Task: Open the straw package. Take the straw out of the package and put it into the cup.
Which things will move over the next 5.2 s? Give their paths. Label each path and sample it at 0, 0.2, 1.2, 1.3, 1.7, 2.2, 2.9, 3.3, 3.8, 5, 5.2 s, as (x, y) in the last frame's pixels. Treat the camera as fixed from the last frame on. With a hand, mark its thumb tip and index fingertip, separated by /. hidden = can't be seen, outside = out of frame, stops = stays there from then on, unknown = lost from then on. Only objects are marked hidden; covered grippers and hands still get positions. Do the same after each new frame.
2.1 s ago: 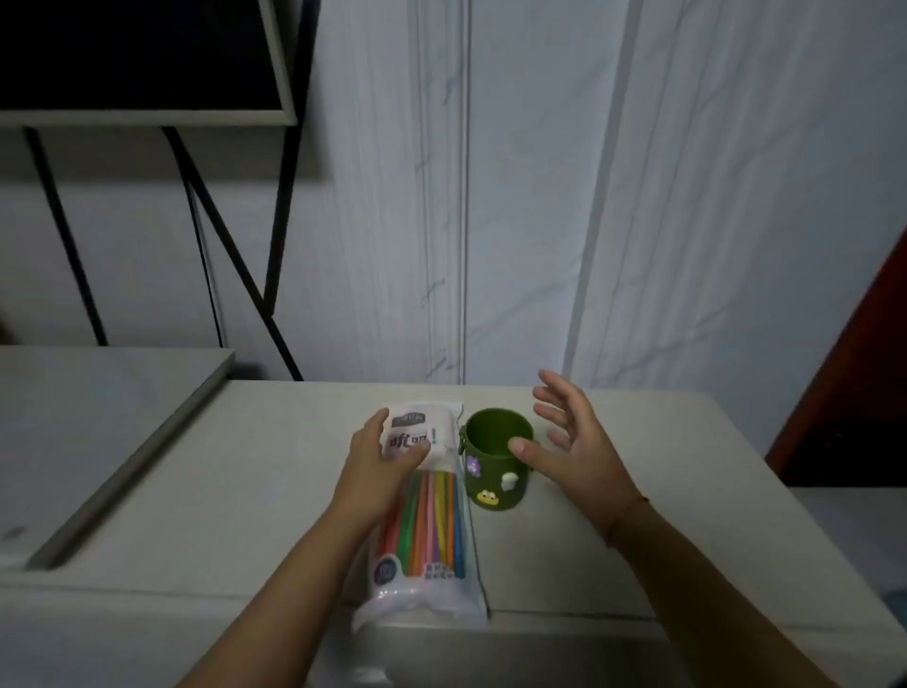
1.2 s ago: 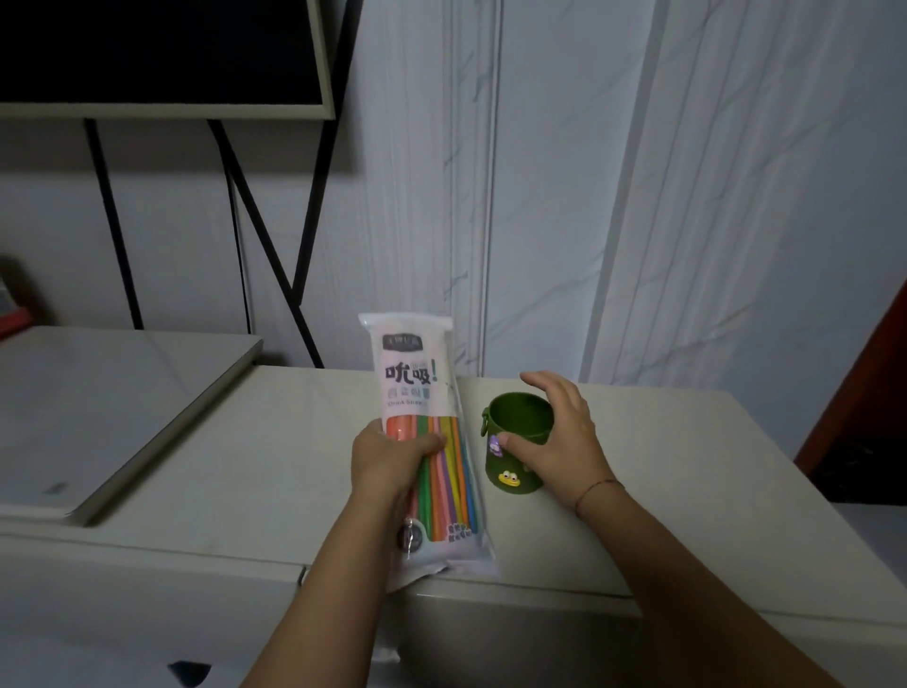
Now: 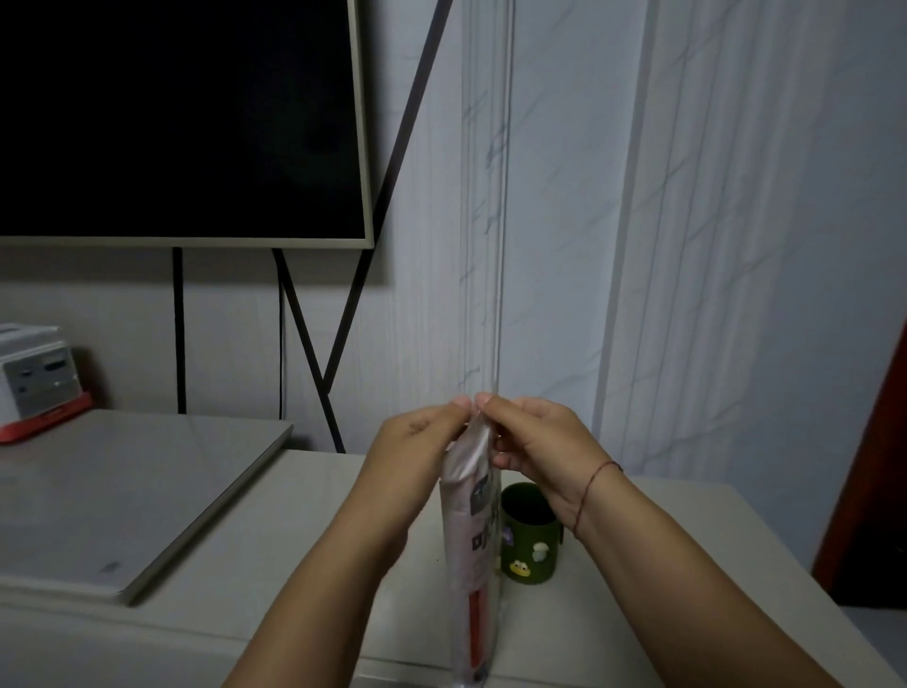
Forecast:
plastic package of colorful straws: (471, 546) (468, 554) (475, 561) (476, 559) (471, 555) (471, 546) (498, 517) (497, 516) (523, 450) (422, 484) (425, 490)
left hand: (469, 391)/(500, 413) (480, 406)/(493, 418) (474, 410)/(481, 427) (468, 418)/(479, 432) (448, 413)/(460, 426) (450, 390)/(452, 405) (455, 367)/(471, 390) (512, 517)/(512, 498) (515, 476)/(522, 487) (450, 484)/(444, 469) (456, 477)/(453, 458)
right hand: (473, 394)/(473, 415) (475, 402)/(469, 422) (488, 424)/(499, 436) (487, 424)/(500, 437) (490, 428)/(499, 437) (492, 422)/(506, 437) (497, 466)/(509, 440) (524, 471)/(515, 443) (546, 448)/(553, 433) (555, 485)/(544, 484) (543, 482)/(524, 481)

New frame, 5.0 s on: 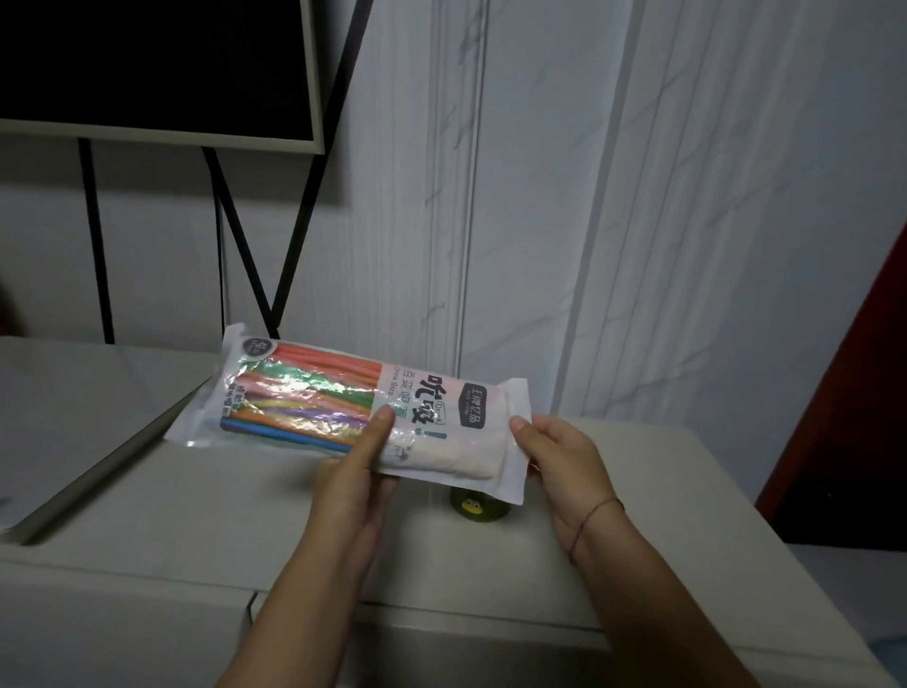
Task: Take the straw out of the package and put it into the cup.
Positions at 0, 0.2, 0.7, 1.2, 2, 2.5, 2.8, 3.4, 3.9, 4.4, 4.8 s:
plastic package of colorful straws: (361, 411) (364, 418) (325, 377) (299, 378) (309, 427) (296, 439) (312, 440) (279, 450) (285, 447) (307, 446) (307, 423)
bunch of orange and red straws: hidden hidden hidden (502, 421) (493, 421) (492, 416) (522, 426) (599, 425) (614, 419) (553, 412) (544, 410)
left hand: (396, 414)/(392, 399) (403, 407)/(402, 388) (418, 394)/(396, 376) (398, 399)/(374, 381) (375, 412)/(360, 402) (362, 415)/(345, 411) (377, 419)/(359, 414) (347, 420)/(329, 420) (352, 421)/(334, 419) (373, 423)/(352, 416) (384, 418)/(362, 407)
right hand: (513, 418)/(502, 417) (501, 415)/(480, 414) (504, 407)/(486, 398) (489, 413)/(474, 404) (518, 403)/(511, 400) (539, 393)/(540, 398) (500, 402)/(498, 399) (596, 402)/(597, 406) (601, 398)/(598, 403) (523, 418)/(517, 427) (493, 429)/(485, 443)

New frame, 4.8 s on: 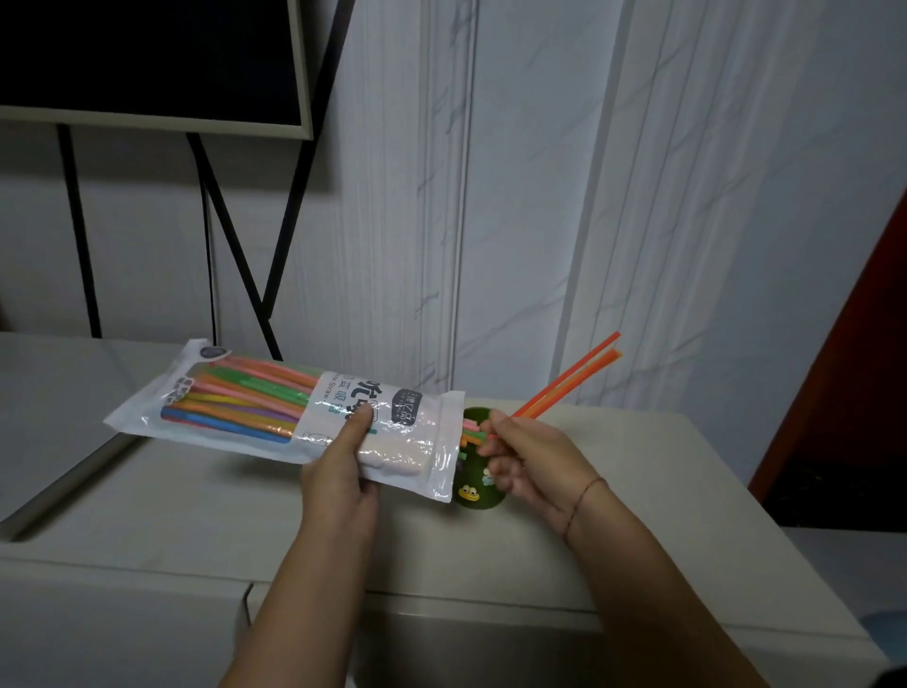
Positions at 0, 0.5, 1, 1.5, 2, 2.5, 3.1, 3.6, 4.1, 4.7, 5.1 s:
plastic package of colorful straws: (300, 413) (280, 449) (286, 450) (307, 447) (274, 453) (294, 448) (312, 444) (317, 442) (315, 437) (302, 447) (288, 449)
bunch of pink, green and orange straws: (476, 433) (463, 410) (472, 406) (511, 417) (567, 405) (592, 407) (566, 404) (554, 393) stops
left hand: (378, 407)/(356, 396) (350, 415)/(335, 411) (355, 414)/(340, 414) (375, 417)/(356, 416) (347, 417)/(329, 421) (363, 416)/(340, 420) (381, 418)/(357, 415) (390, 420)/(368, 416) (391, 418)/(367, 413) (373, 418)/(351, 416) (359, 418)/(337, 419)
right hand: (488, 417)/(481, 430) (509, 407)/(501, 406) (521, 393)/(524, 392) (469, 407)/(466, 398) (550, 388)/(550, 393) (564, 397)/(562, 402) (547, 397)/(546, 408) (517, 418)/(516, 427) (465, 433)/(459, 432) (494, 412)/(490, 412) (524, 404)/(525, 403)

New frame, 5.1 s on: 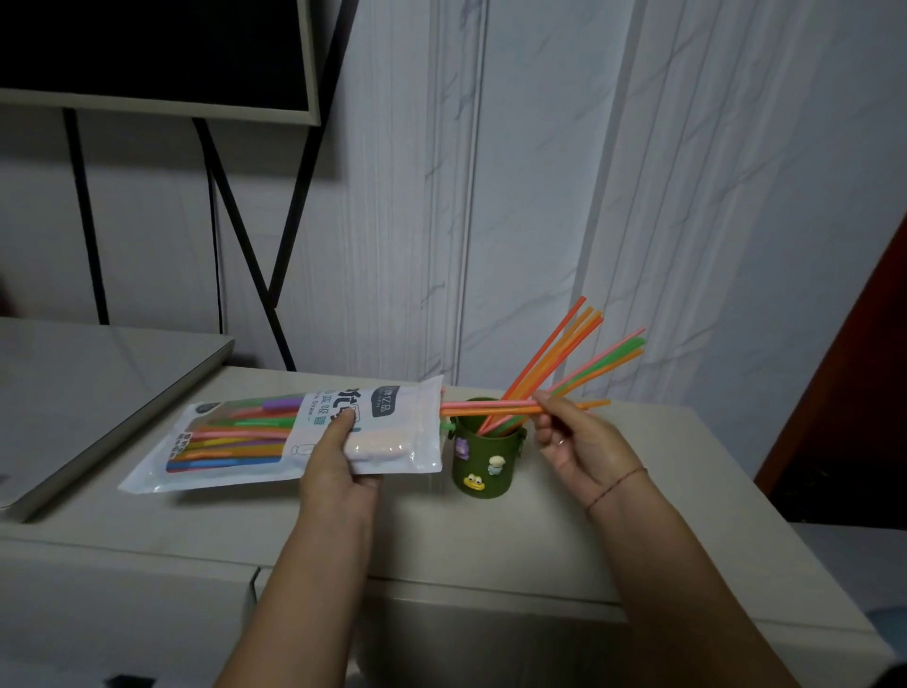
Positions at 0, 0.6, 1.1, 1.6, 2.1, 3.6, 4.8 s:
plastic package of colorful straws: (295, 436) (302, 436) (296, 438) (309, 433) (313, 431) (308, 422) (284, 436)
bunch of mostly orange and pink straws: (503, 407) (550, 402) (622, 400) (567, 384) (570, 391) (558, 377) (558, 377)
left hand: (366, 406)/(344, 407) (374, 407)/(351, 407) (368, 409)/(343, 413) (382, 409)/(359, 409) (388, 410)/(360, 410) (384, 401)/(358, 397) (358, 407)/(331, 411)
right hand: (532, 394)/(533, 393) (525, 387)/(527, 388) (601, 384)/(598, 388) (513, 402)/(513, 407) (541, 391)/(540, 397) (462, 426)/(451, 430) (551, 388)/(547, 397)

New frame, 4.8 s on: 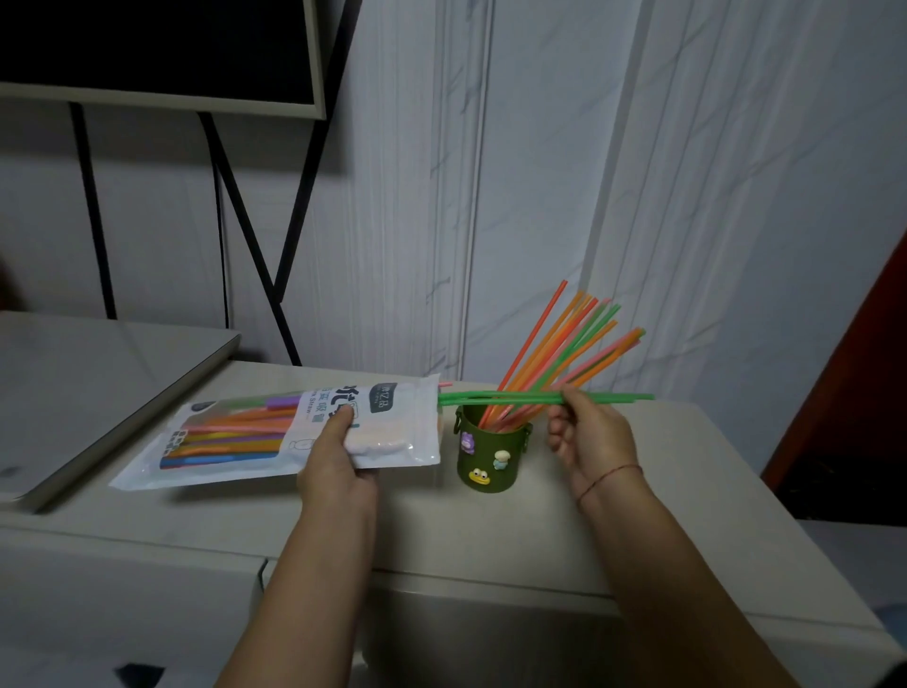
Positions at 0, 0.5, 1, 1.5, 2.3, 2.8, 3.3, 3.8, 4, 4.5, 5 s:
plastic package of colorful straws: (291, 430) (295, 432) (305, 431) (318, 428) (333, 360) (337, 410) (304, 421) (310, 424) (296, 429) (309, 428) (297, 429)
bunch of green straws: (524, 399) (578, 389) (601, 384) (562, 379) (569, 375) stops
bunch of purple, blue and orange straws: hidden hidden hidden hidden (511, 433) (497, 414) (494, 401) (508, 404) (517, 403) (541, 404) (606, 400)
left hand: (364, 402)/(337, 405) (372, 407)/(348, 406) (380, 407)/(353, 409) (391, 407)/(364, 409) (426, 387)/(402, 371) (406, 396)/(382, 385) (373, 397)/(351, 395) (382, 401)/(356, 401) (371, 403)/(345, 404) (381, 406)/(357, 406) (373, 407)/(346, 407)
right hand: (558, 383)/(553, 392) (564, 372)/(558, 387) (583, 370)/(576, 385) (528, 391)/(534, 401) (507, 397)/(495, 413) (501, 388)/(492, 386) (538, 393)/(535, 391) (508, 392)/(507, 391) (539, 392)/(538, 391) (513, 390)/(513, 390) (586, 385)/(584, 387)

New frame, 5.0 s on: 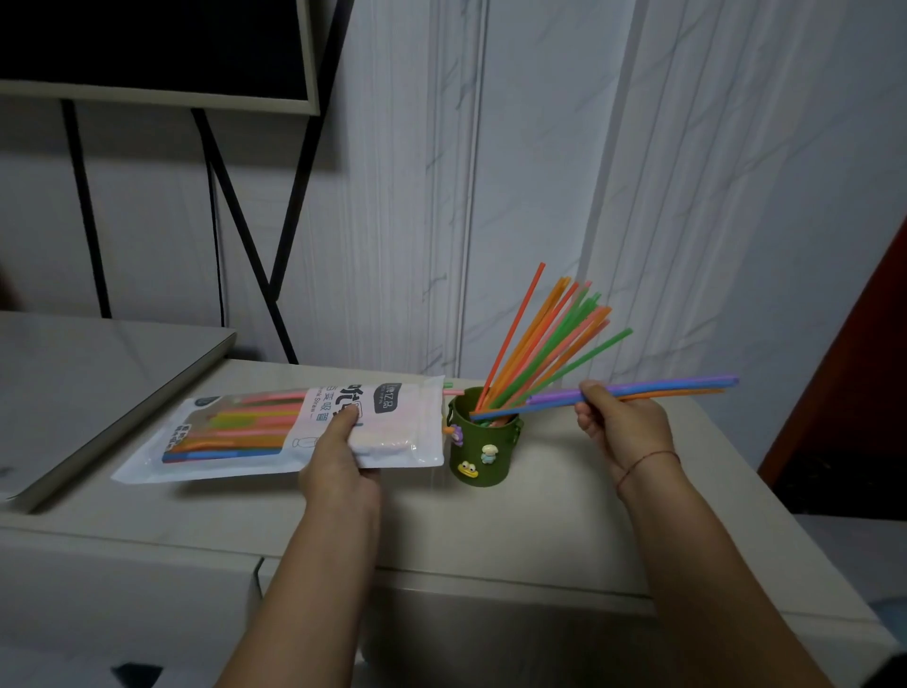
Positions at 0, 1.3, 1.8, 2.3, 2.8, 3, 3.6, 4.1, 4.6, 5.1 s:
plastic package of colorful straws: (292, 427) (319, 414) (330, 371) (322, 404) (309, 428) (302, 431) (294, 433) (315, 430) (285, 436) (280, 440)
bunch of purple, blue and orange straws: (602, 396) (553, 374) stops
bunch of pink straws: hidden hidden hidden (492, 416) (487, 405) (493, 401) (512, 395) (521, 399) (559, 392) (608, 398)
left hand: (369, 404)/(342, 405) (396, 402)/(369, 399) (412, 387)/(388, 374) (395, 394)/(373, 385) (377, 401)/(357, 399) (372, 403)/(352, 401) (365, 407)/(342, 407) (386, 410)/(363, 406) (357, 411)/(331, 415) (350, 411)/(325, 418)
right hand: (582, 381)/(580, 383) (517, 396)/(514, 414) (510, 391)/(474, 396) (490, 392)/(480, 391) (517, 385)/(509, 390) (543, 376)/(537, 382) (548, 375)/(542, 375) (505, 379)/(501, 379) (576, 370)/(565, 377) (621, 377)/(612, 386)

